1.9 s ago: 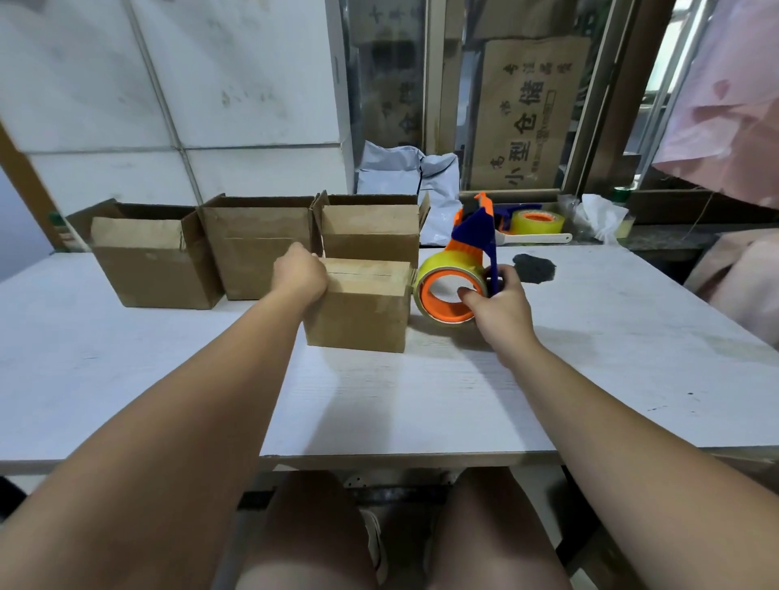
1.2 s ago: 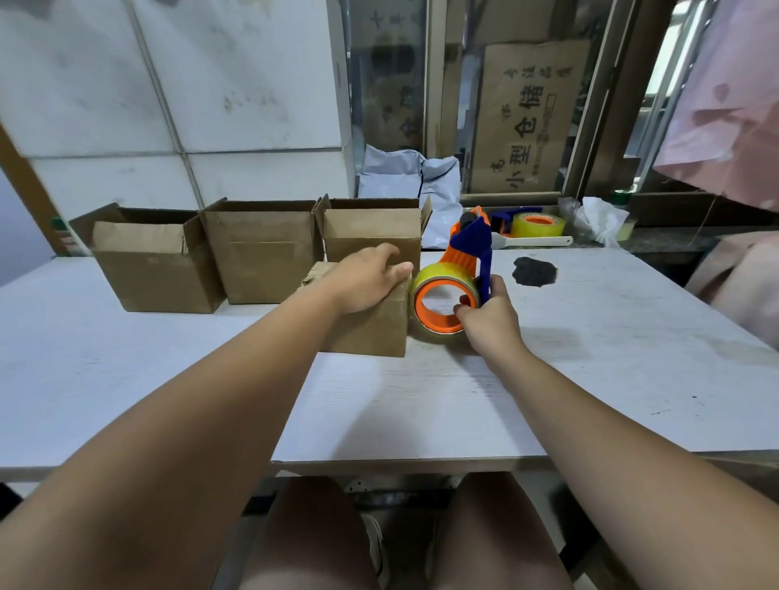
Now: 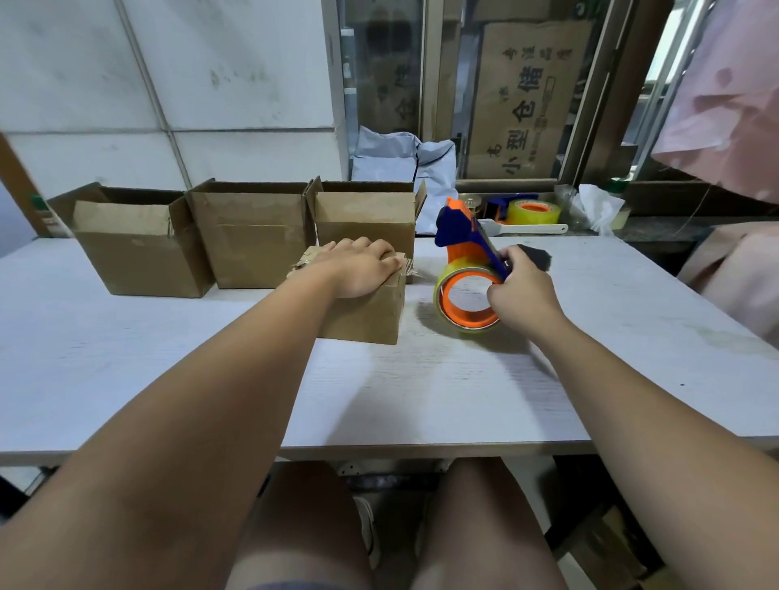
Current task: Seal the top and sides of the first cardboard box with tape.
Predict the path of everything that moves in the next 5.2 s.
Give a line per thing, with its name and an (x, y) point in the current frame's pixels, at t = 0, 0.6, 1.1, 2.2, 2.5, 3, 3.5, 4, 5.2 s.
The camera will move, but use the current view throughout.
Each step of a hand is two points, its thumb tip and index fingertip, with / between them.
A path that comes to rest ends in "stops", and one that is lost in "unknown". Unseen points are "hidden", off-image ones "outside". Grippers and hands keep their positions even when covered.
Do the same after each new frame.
small closed cardboard box: (358, 300) (358, 301) (358, 302) (356, 301) (357, 301) (355, 302) (359, 301) (358, 300) (359, 317)
orange and blue tape dispenser with tape roll: (467, 268) (477, 283) (467, 288) (484, 282) (484, 282) (459, 294) (462, 277) (462, 272) (455, 261)
left hand: (399, 253)/(393, 251) (398, 253)/(392, 252) (425, 256)/(384, 255) (400, 248)/(386, 256) (399, 247)/(385, 255) (424, 244)/(381, 256) (427, 248)/(416, 263) (430, 253)/(406, 272) (428, 263)/(419, 291)
right hand: (491, 291)/(489, 259) (513, 295)/(492, 249) (497, 286)/(457, 231) (503, 285)/(488, 221) (499, 293)/(484, 225) (469, 282)/(439, 241) (454, 253)/(424, 233) (455, 246)/(416, 232) (439, 239)/(404, 231)

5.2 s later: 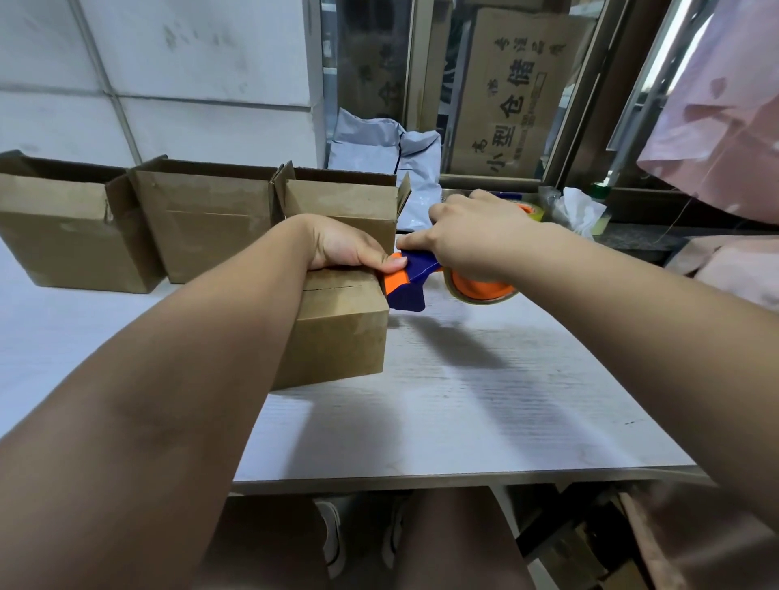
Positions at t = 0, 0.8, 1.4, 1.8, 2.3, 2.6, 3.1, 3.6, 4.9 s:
small closed cardboard box: (331, 326) (305, 313) (315, 314) (309, 309) (313, 303) stops
orange and blue tape dispenser with tape roll: (441, 268) (438, 259) (443, 259) (442, 245) (461, 229) (457, 235) (472, 219) (481, 252) (501, 238)
left hand: (411, 271)/(399, 298) (406, 264)/(399, 290) (408, 268)/(407, 291) (414, 246)/(406, 276) (398, 256)/(397, 263) (393, 254)/(398, 256) (387, 232)/(390, 222) (388, 235)/(382, 219) (374, 229)/(366, 219)
right hand: (424, 242)/(385, 230) (421, 236)/(381, 228) (423, 230)/(386, 229) (438, 219)/(393, 203) (473, 233)/(455, 172) (467, 243)/(461, 190) (495, 235)/(488, 181) (497, 248)/(492, 206) (497, 266)/(520, 204)

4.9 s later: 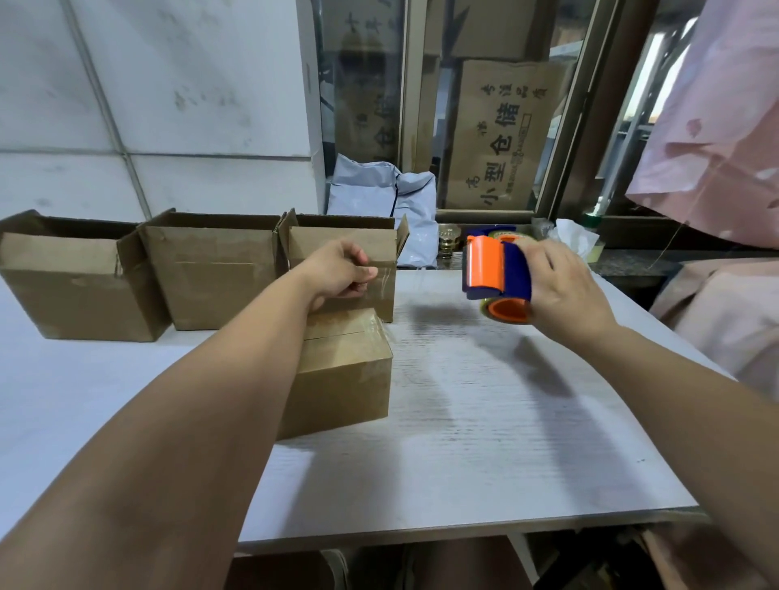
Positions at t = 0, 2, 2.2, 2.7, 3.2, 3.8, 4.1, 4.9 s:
small closed cardboard box: (332, 371) (332, 371) (332, 371) (332, 371) (332, 371) (332, 371) (332, 371) (315, 380)
orange and blue tape dispenser with tape roll: (499, 276) (471, 301) (464, 299) (466, 294) (467, 295) (489, 336) (478, 340) (500, 348)
left hand: (374, 271)/(367, 262) (448, 329)/(484, 279) (456, 349)/(485, 293) (472, 332)/(494, 276) (462, 355)/(487, 298) (465, 306)/(463, 294) (384, 288)/(378, 290) (371, 309)/(393, 322)
right hand: (496, 303)/(515, 243) (454, 282)/(455, 281) (464, 286)/(448, 286) (477, 264)/(452, 294) (465, 279)/(457, 288) (466, 314)/(475, 300) (455, 328)/(479, 329) (430, 291)/(425, 274)

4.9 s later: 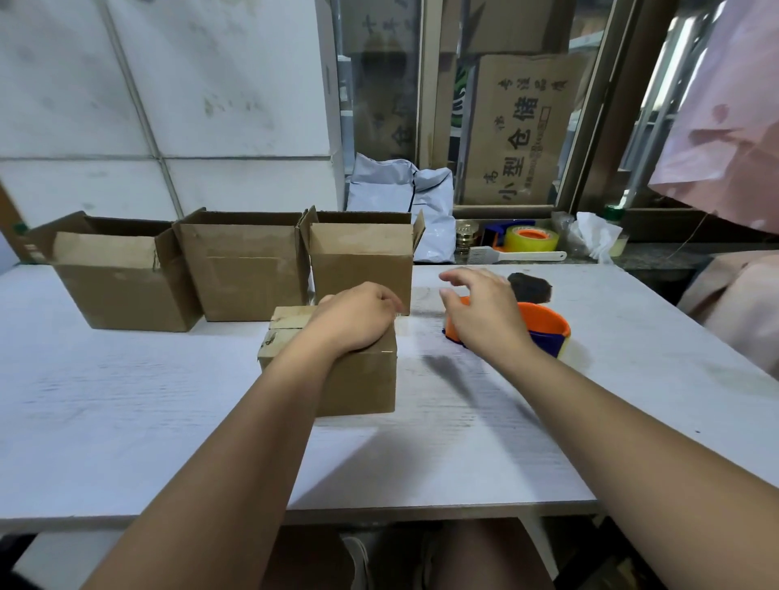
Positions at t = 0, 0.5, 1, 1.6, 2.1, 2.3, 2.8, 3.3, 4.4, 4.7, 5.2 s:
small closed cardboard box: (335, 361) (335, 362) (331, 364) (331, 362) (328, 360) (348, 348) (378, 347) (392, 338) (390, 374) stops
orange and blue tape dispenser with tape roll: (517, 328) (517, 328) (517, 328) (517, 328) (517, 328) (517, 328) (517, 328) (499, 330) (476, 261) (461, 256) (471, 241)
left hand: (388, 299)/(409, 312) (397, 308)/(408, 313) (403, 329)/(395, 331) (379, 264)/(375, 255) (285, 303)/(302, 299) (304, 309)/(316, 296) (382, 343)/(382, 317) (405, 336)/(402, 332) (455, 257)/(455, 219) (428, 187)/(438, 173) (334, 142)/(364, 141)
right hand: (445, 281)/(441, 266) (432, 330)/(416, 307) (415, 349)/(388, 340) (418, 348)/(395, 340) (362, 355)/(375, 321) (406, 324)/(392, 313) (414, 297)/(405, 299) (468, 327)/(499, 305) (470, 202)/(465, 250) (424, 253)/(444, 202) (465, 279)/(499, 198)

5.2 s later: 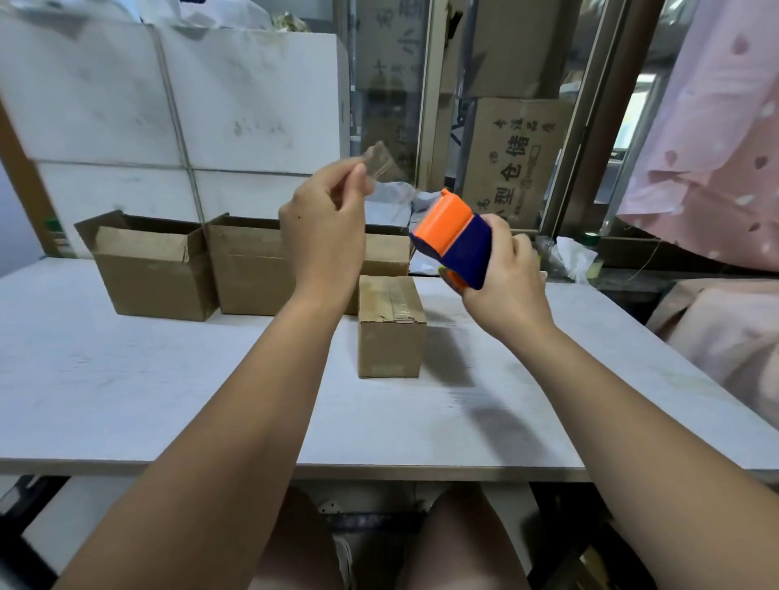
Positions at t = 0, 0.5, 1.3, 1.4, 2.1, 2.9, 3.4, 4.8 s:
small closed cardboard box: (391, 326) (391, 326) (391, 326) (391, 326) (391, 326) (391, 326) (391, 326) (408, 324)
orange and blue tape dispenser with tape roll: (456, 243) (466, 274) (487, 298) (487, 300) (474, 320) (476, 306) (472, 321) (472, 320)
left hand: (356, 162)/(377, 163) (336, 295)/(341, 294) (347, 304)/(358, 321) (347, 303)/(357, 320) (350, 321)/(354, 330) (330, 314)/(343, 322) (341, 326)/(341, 333) (432, 361)/(374, 310)
right hand: (453, 279)/(481, 214) (476, 296)/(484, 231) (495, 312)/(505, 260) (497, 314)/(503, 262) (489, 333)/(493, 290) (503, 314)/(491, 271) (495, 335)/(484, 294) (499, 337)/(483, 296)

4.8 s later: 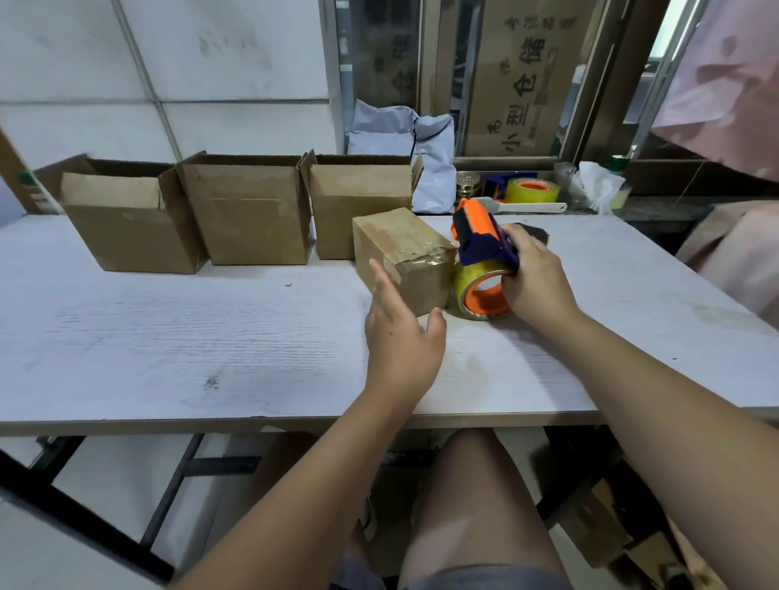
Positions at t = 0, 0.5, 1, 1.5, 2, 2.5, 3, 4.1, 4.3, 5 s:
small closed cardboard box: (404, 260) (409, 262) (403, 269) (394, 271) (392, 268) (392, 266) (391, 267) (350, 268) stops
orange and blue tape dispenser with tape roll: (483, 258) (508, 252) (515, 214) (502, 205) (505, 234) (502, 231) (499, 247) (462, 263) stops
left hand: (438, 305)/(371, 251) (438, 268)/(415, 218) (418, 283)/(403, 222) (412, 287)/(392, 217) (405, 289)/(407, 242) (405, 288)/(406, 236) (403, 289)/(404, 252) (340, 292)/(339, 252) (336, 290)/(335, 263) (329, 295)/(336, 257)
right hand: (512, 276)/(495, 230) (535, 270)/(523, 226) (548, 219)/(531, 169) (529, 203)/(508, 156) (514, 238)/(504, 200) (509, 233)/(497, 200) (502, 254)/(498, 215) (482, 290)/(472, 241) (479, 289)/(472, 240) (474, 287)/(467, 243)

